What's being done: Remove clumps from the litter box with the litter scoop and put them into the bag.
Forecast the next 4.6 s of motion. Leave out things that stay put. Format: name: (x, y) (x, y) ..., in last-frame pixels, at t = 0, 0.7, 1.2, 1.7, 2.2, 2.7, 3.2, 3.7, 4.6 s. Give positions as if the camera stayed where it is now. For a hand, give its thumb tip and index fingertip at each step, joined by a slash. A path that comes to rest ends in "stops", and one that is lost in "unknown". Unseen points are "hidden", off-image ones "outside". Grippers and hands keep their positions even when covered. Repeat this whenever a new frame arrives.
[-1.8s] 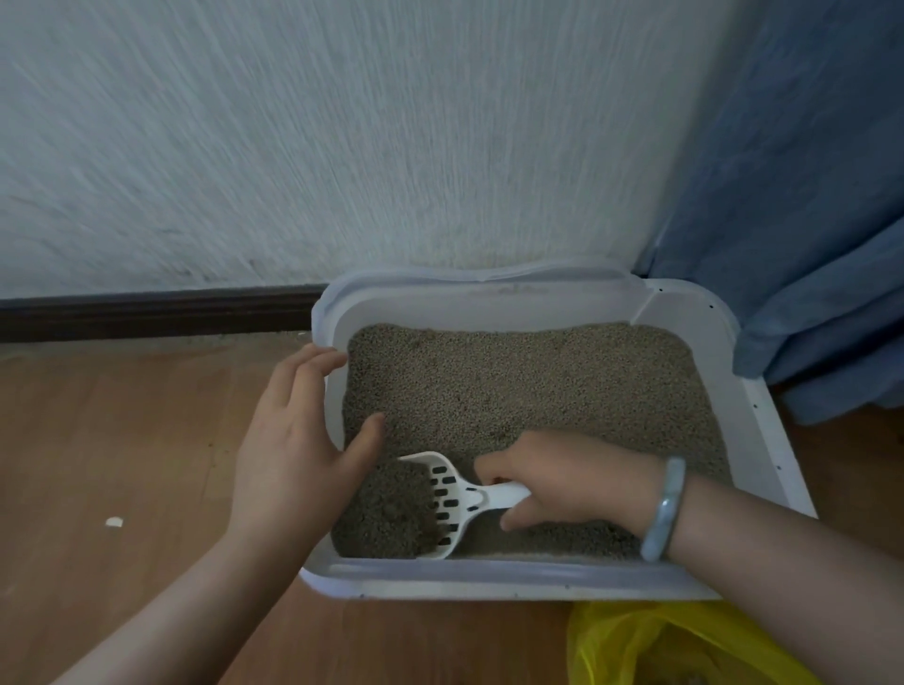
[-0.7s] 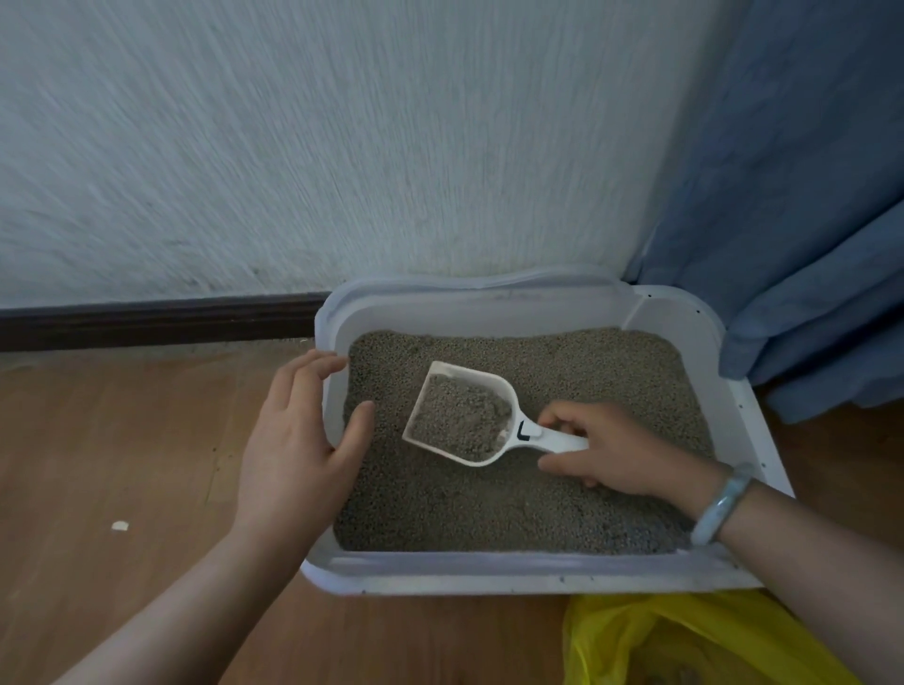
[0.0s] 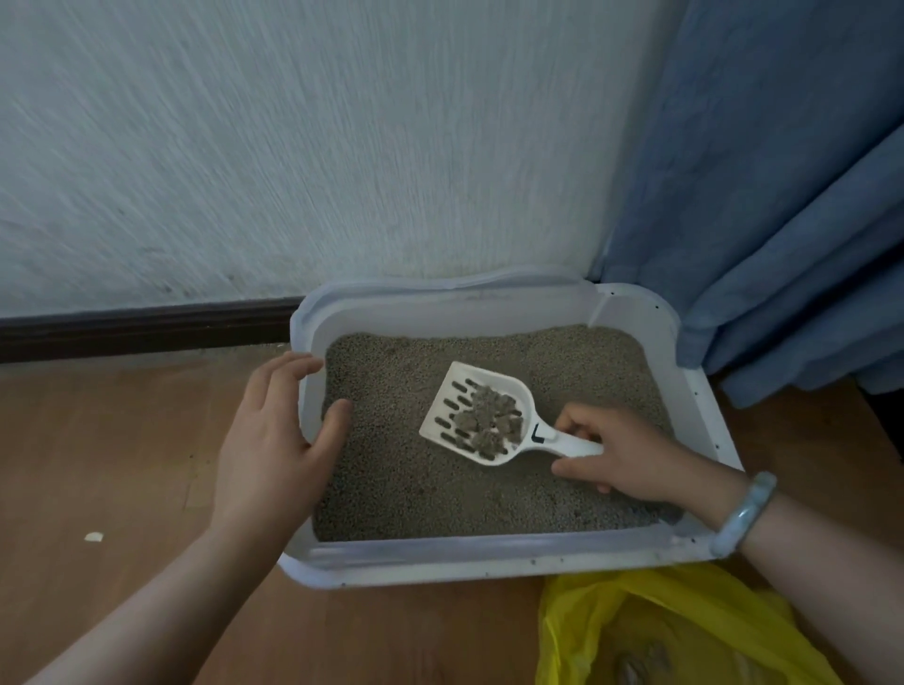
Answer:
white slotted litter scoop: (517, 427) (584, 428) (723, 526) outside outside outside outside (764, 477) (543, 421)
gray litter clumps: (487, 421) (534, 408) (625, 472) (689, 633) (663, 631) (645, 643) (627, 655) stops
left hand: (342, 399)/(321, 358) (380, 454)/(362, 418) (535, 529)/(502, 476) (600, 523)/(556, 471) (577, 517)/(554, 473) (585, 525)/(559, 474) (593, 528)/(555, 470) (568, 526)/(532, 465) (366, 464)/(333, 410)
right hand: (552, 467)/(557, 446) (625, 490)/(622, 459) (775, 620)/(766, 570) outside outside outside outside (817, 534)/(785, 514) (566, 433)/(579, 426)

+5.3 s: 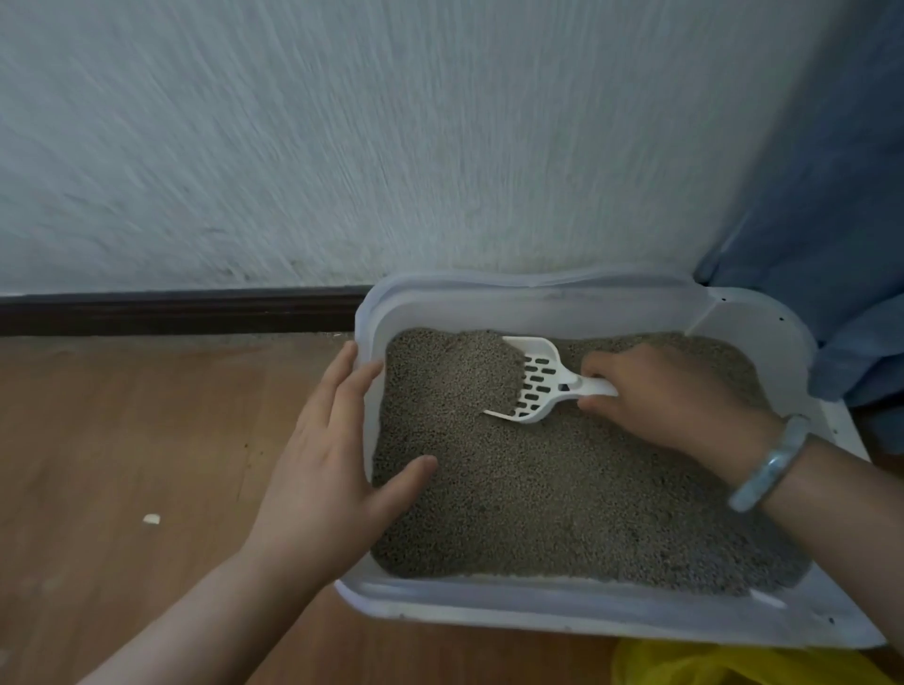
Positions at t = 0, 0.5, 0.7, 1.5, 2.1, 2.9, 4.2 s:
white slotted litter scoop: (551, 381) (484, 362) (478, 379) (517, 405) (470, 366) (516, 386) (510, 462)
left hand: (436, 469)/(386, 354) (437, 470)/(388, 354) (433, 462)/(379, 349) (429, 460)/(378, 347) (429, 460)/(381, 351) (429, 457)/(372, 349) (408, 446)/(371, 355)
right hand: (570, 390)/(580, 378) (509, 367)/(511, 351) (501, 401)/(504, 385) (555, 435)/(555, 419) (499, 365)/(504, 356) (548, 422)/(540, 400) (549, 493)/(531, 470)

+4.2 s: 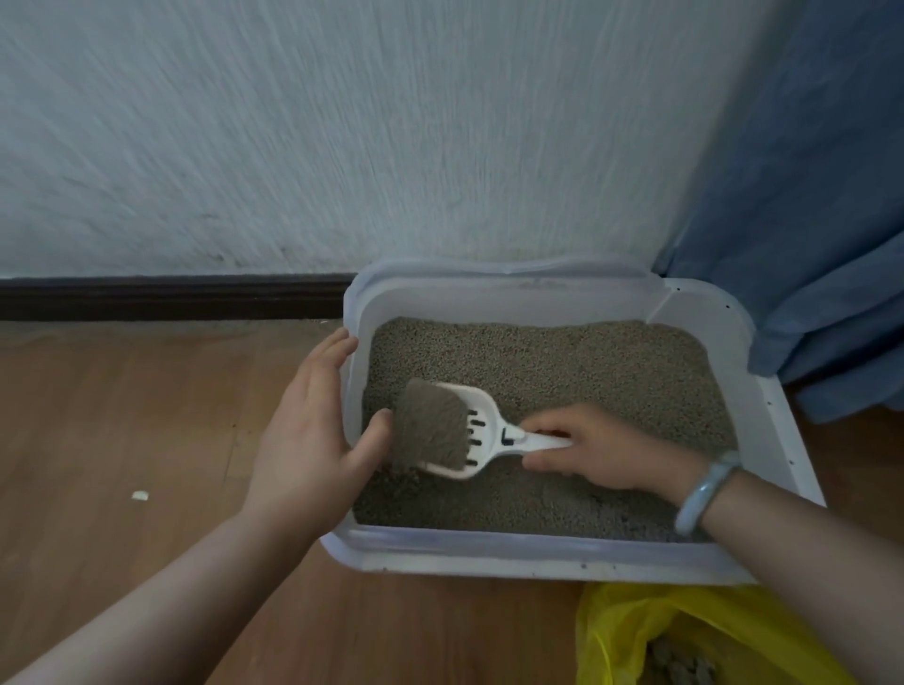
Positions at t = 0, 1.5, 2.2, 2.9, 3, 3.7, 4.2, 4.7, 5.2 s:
white slotted litter scoop: (486, 435) (649, 456) (850, 559) outside outside outside outside outside (896, 542)
left hand: (393, 410)/(359, 330) (491, 480)/(442, 391) (635, 533)/(572, 426) (653, 545)/(590, 440) (654, 542)/(590, 441) (656, 544)/(590, 439) (671, 549)/(601, 434) (721, 533)/(641, 429) (725, 539)/(643, 437)
right hand: (521, 462)/(505, 442) (687, 510)/(670, 475) (881, 639)/(855, 587) outside outside outside outside outside (871, 595)/(892, 584)

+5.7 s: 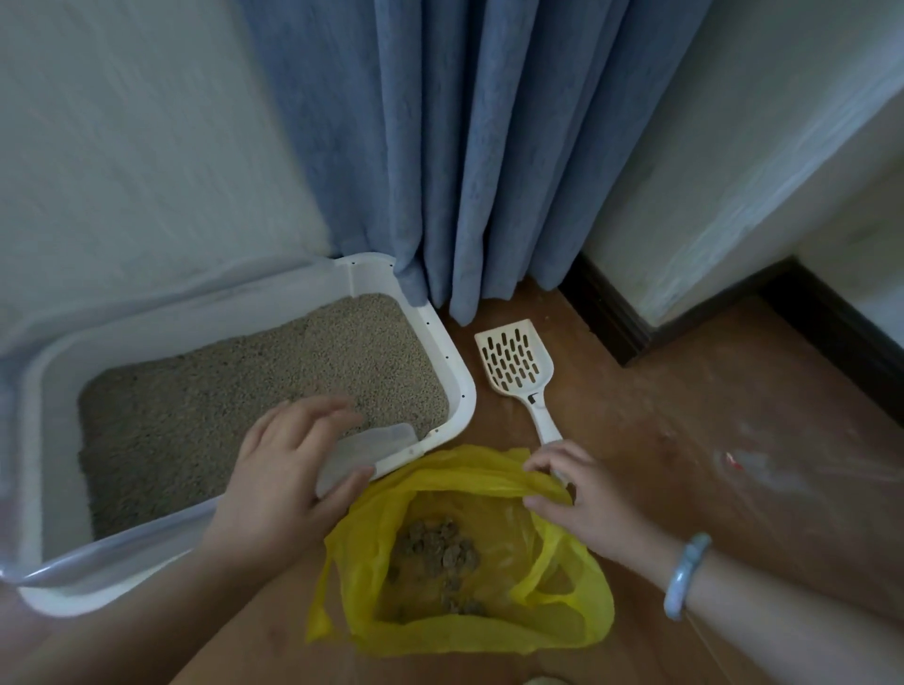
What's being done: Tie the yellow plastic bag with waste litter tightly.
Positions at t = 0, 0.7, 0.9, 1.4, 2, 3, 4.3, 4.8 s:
yellow plastic bag: (466, 556) (458, 565) (462, 566) (470, 551) (489, 540) (472, 542) (482, 525) (483, 518)
left hand: (372, 463)/(363, 422) (340, 674)/(332, 596) (352, 618)/(313, 595) (424, 513)/(437, 475) (485, 459)/(495, 444) (460, 433)/(460, 445) (453, 445)/(437, 458) (451, 423)/(452, 439)
right hand: (519, 500)/(517, 474) (502, 535)/(501, 536) (478, 519)/(477, 522) (436, 475)/(448, 475) (466, 445)/(456, 445) (455, 464)/(455, 465) (463, 413)/(443, 413) (464, 409)/(464, 422)

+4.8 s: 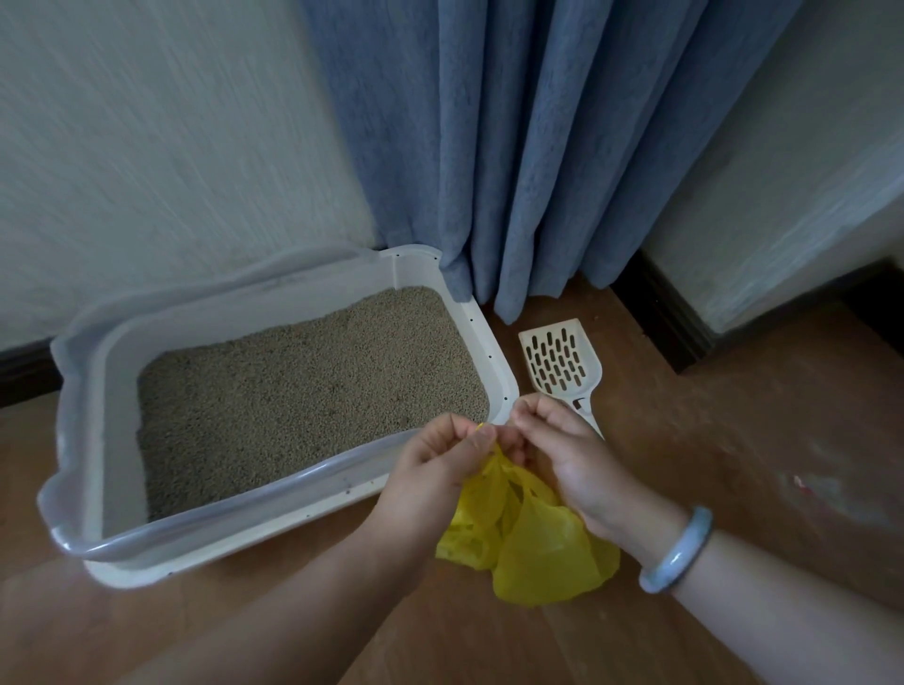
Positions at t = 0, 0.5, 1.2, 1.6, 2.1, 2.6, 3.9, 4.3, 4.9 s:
yellow plastic bag: (523, 530) (522, 513) (517, 504) (518, 488) (517, 493) (506, 486) hidden hidden hidden
left hand: (495, 431)/(496, 448) (502, 399)/(489, 427) (496, 454)/(474, 465) (469, 474)/(443, 477) (454, 488)/(436, 488) (494, 418)/(481, 431) unknown
right hand: (508, 415)/(508, 429) (518, 394)/(526, 411) (500, 445)/(511, 447) (541, 443)/(550, 448) (547, 454)/(559, 458) (487, 420)/(493, 416) unknown

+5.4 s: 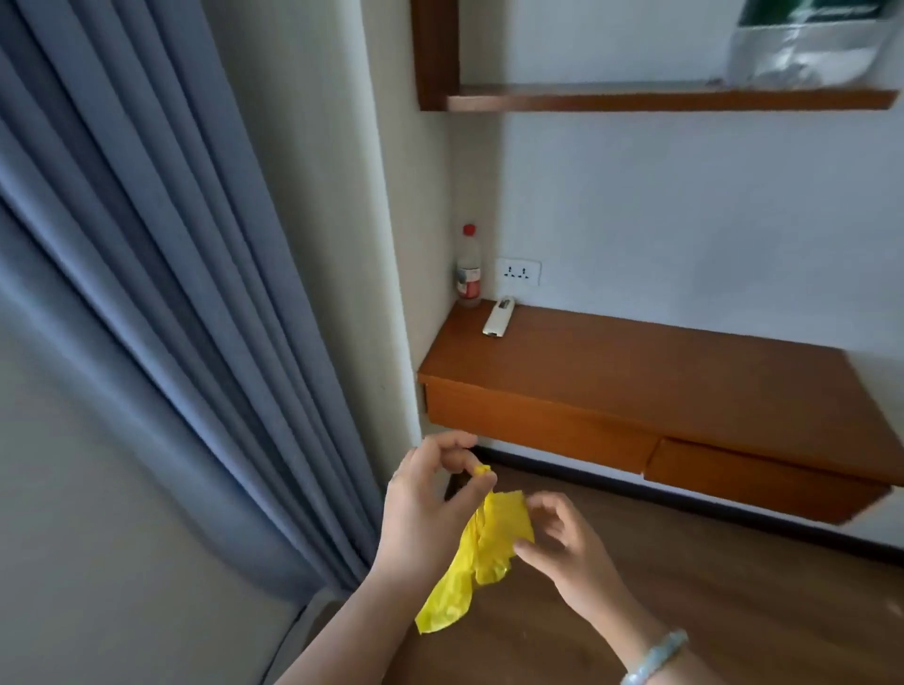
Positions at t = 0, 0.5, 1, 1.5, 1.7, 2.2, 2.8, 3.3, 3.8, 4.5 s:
yellow plastic bag: (477, 548) (757, 581) outside outside outside outside outside outside outside outside
left hand: (489, 475)/(479, 442) (823, 514)/(826, 473) outside outside outside outside outside outside outside outside
right hand: (509, 549)/(517, 509) (777, 605)/(791, 586) outside outside outside outside outside outside outside outside

